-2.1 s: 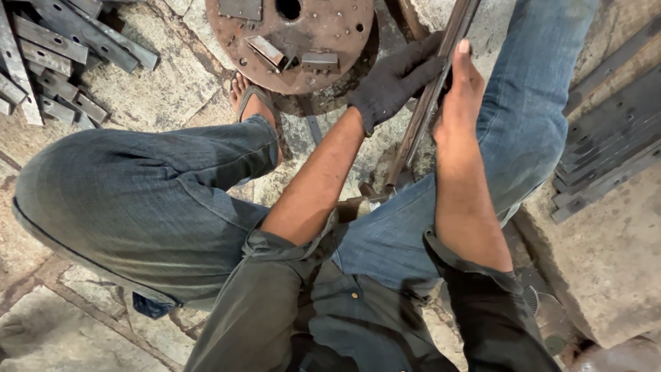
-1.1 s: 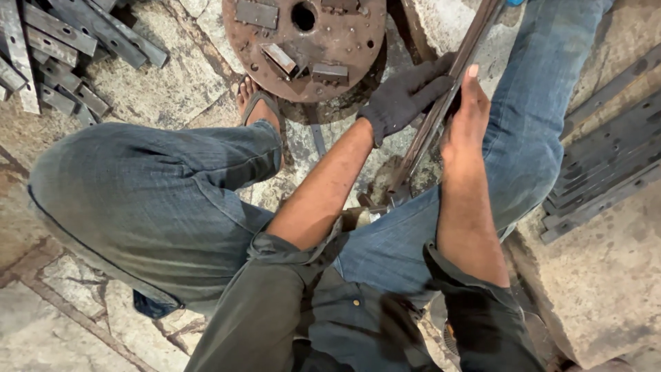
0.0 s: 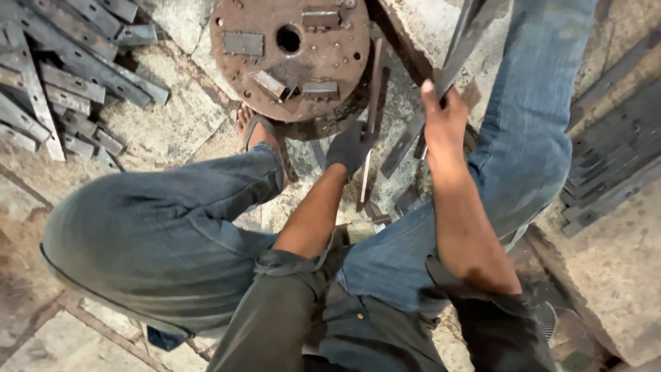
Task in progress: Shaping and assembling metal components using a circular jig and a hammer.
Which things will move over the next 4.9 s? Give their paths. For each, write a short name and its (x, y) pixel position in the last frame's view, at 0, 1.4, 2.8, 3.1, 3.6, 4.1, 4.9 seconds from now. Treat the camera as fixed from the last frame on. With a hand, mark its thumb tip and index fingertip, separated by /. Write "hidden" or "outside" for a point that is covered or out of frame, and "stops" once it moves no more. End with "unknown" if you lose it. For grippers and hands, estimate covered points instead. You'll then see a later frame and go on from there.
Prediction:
blue-headed hammer: (460, 31) (442, 20) (445, 2) (445, 1) (449, 4) (431, 14) (432, 19)
flat steel bar with holes: (444, 83) (384, 16) (387, 44) (393, 48) (382, 49) (387, 47) (392, 47)
long rusty metal straightedge: (372, 122) (359, 146) stops
left hand: (375, 133)/(368, 127) (376, 52)/(373, 66) (374, 76)/(367, 96) (372, 85)/(365, 110) (365, 89)/(359, 114) (375, 71)/(367, 90) (385, 62)/(376, 85)
right hand: (432, 83)/(431, 81) (427, 58)/(448, 48) (434, 36)/(446, 52) (433, 30)/(444, 44) (441, 19)/(451, 40) (424, 37)/(437, 58) (424, 48)/(436, 72)

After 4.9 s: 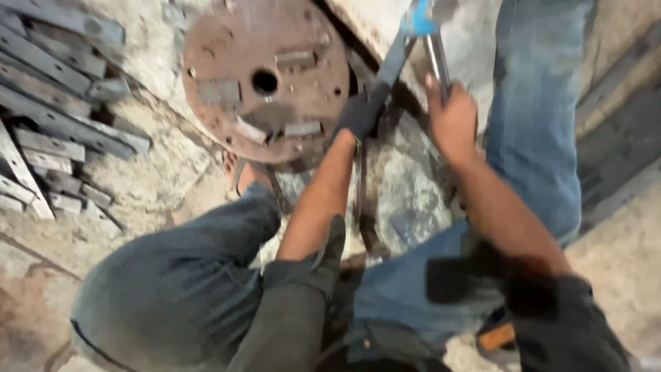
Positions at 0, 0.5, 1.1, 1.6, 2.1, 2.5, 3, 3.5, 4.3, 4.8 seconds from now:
blue-headed hammer: (438, 64) (453, 52) (462, 59) (453, 88) (466, 98) (456, 86) (464, 93) (431, 98) (444, 97) (449, 105)
flat steel bar with holes: (390, 70) (391, 80) (379, 87) (384, 78) (409, 75) (401, 81) (394, 81) (391, 70) (386, 69) (397, 72)
left hand: (384, 90)/(375, 109) (375, 134)/(369, 153) (354, 148)/(347, 144) (372, 146)/(380, 180) (403, 128)/(419, 166) (396, 136)/(414, 161) (380, 140)/(385, 159) (374, 135)/(378, 153) (366, 131)/(384, 162) (385, 123)/(405, 162)
right hand: (429, 86)/(442, 104) (438, 67)/(452, 87) (448, 69)/(464, 81) (445, 84)/(461, 77) (425, 120)/(418, 135) (431, 94)/(456, 89) (447, 108)/(458, 112) (430, 116)/(431, 114) (426, 117)/(451, 119) (426, 108)/(444, 106)

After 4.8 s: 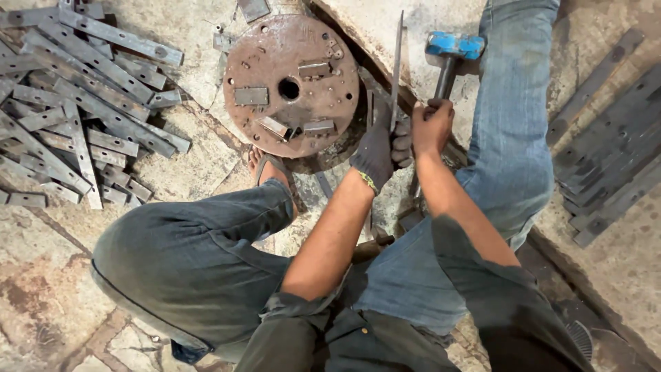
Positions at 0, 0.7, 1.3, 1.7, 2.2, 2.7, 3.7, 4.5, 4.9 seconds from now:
blue-headed hammer: (438, 100) (424, 116) stops
flat steel bar with holes: (396, 81) (406, 93) (274, 57) (95, 125) stops
long rusty metal straightedge: (370, 114) (370, 114) (370, 114) (370, 114) (370, 114) (370, 114) (369, 159) (384, 138) (386, 153)
flat steel bar with holes: (594, 85) (594, 85) (594, 85) (594, 85) (594, 85) (572, 97) (580, 96) (429, 101) (410, 135)
left hand: (380, 102)/(398, 132) (413, 154)/(413, 149) (298, 100)/(302, 100) (275, 126)/(272, 122) (347, 157)/(343, 161) (356, 165)/(343, 168) (354, 181)/(344, 177) (358, 129)/(363, 120) (360, 129)/(371, 130)
right hand: (419, 104)/(435, 103) (393, 118)/(403, 114) (398, 111)/(393, 115) (383, 117)/(384, 119) (434, 85)/(447, 79) (548, 110)/(576, 115) (554, 120)/(566, 121) (389, 140)/(384, 133) (376, 153)/(387, 144)

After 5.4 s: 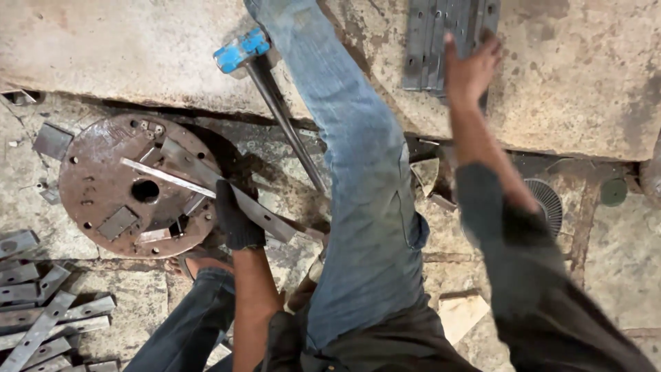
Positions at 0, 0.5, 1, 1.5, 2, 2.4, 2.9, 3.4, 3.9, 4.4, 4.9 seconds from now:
long rusty metal straightedge: (207, 192) (211, 189) (203, 194) (206, 193) (208, 189) (213, 187) stops
flat steel bar with holes: (227, 191) (232, 181) (224, 188) (227, 185) (232, 182) (236, 180) (236, 181) (237, 183) (237, 181) (238, 184) (233, 180)
stack of flat steel bars: (446, 31) (446, 40) (453, 41) (444, 42) (446, 44) (439, 44) (422, 30) (423, 38) (426, 37) (419, 31) (406, 28)
left hand: (220, 185)/(230, 181) (224, 180)/(229, 176) (218, 182)/(220, 176) (221, 183)/(224, 180) (227, 180)/(230, 178) (230, 177)/(227, 175) (230, 178)/(234, 175) (233, 178)/(229, 174) (233, 177)/(232, 174) (233, 180)/(232, 177) (227, 174)/(229, 167)
right hand: (444, 45)/(486, 39) (462, 58)/(499, 54) (493, 42)/(497, 38) (441, 28)/(481, 13) (428, 38)/(491, 29) (419, 39)/(473, 29) (403, 34)/(445, 16) (408, 54)/(447, 29) (403, 56)/(446, 23) (394, 60)/(423, 27) (392, 63)/(411, 32)

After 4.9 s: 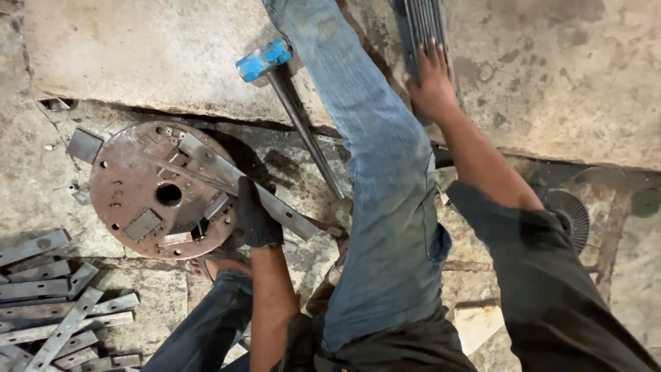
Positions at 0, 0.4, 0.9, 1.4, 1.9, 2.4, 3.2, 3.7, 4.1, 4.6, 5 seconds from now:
long rusty metal straightedge: (232, 192) (212, 182) (214, 173) (207, 187) (240, 181) (249, 186) (266, 175) (244, 160) (255, 182) (252, 188) (238, 188)
flat steel bar with holes: (249, 187) (236, 178) (239, 171) (261, 153) (238, 168) (246, 166) (252, 162) (263, 168) (252, 171) (248, 176) (244, 176)
stack of flat steel bars: (427, 36) (412, 42) stops
left hand: (243, 181)/(245, 173) (234, 175)/(225, 164) (231, 174)/(227, 164) (198, 182)/(223, 173) (221, 171)/(227, 156) (222, 171)/(232, 157) (246, 163)/(241, 148) (239, 167)/(243, 149) (230, 169)/(233, 153) (225, 171)/(234, 157) (211, 177)/(222, 158)
right hand: (411, 72)/(432, 40) (267, 150)/(266, 118) (245, 189)/(249, 166) (262, 165)/(267, 150) (252, 189)/(256, 178) (256, 184)/(261, 173) (266, 180)/(269, 153) (265, 187)/(266, 167) (260, 185)/(261, 171) (252, 192)/(251, 178) (249, 191)/(247, 169)

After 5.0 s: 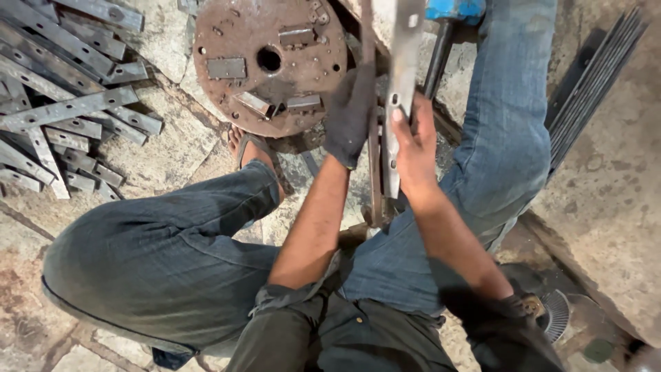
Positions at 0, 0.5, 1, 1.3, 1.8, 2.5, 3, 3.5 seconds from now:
flat steel bar with holes: (399, 95) (397, 98) (390, 100) (391, 106) (389, 104) (393, 104) (393, 106) (385, 97)
left hand: (364, 73)/(378, 66) (361, 70)/(375, 65) (369, 77)/(381, 82) (369, 78)/(380, 83) (365, 78)/(378, 81) (371, 81)/(382, 83) (370, 81)/(382, 84) (375, 78)/(396, 69)
right hand: (396, 111)/(403, 91) (393, 108)/(403, 92) (386, 111)/(396, 92) (386, 110)/(397, 90) (387, 111)/(396, 89) (392, 109)/(399, 90) (392, 112)/(398, 92) (388, 118)/(388, 108)

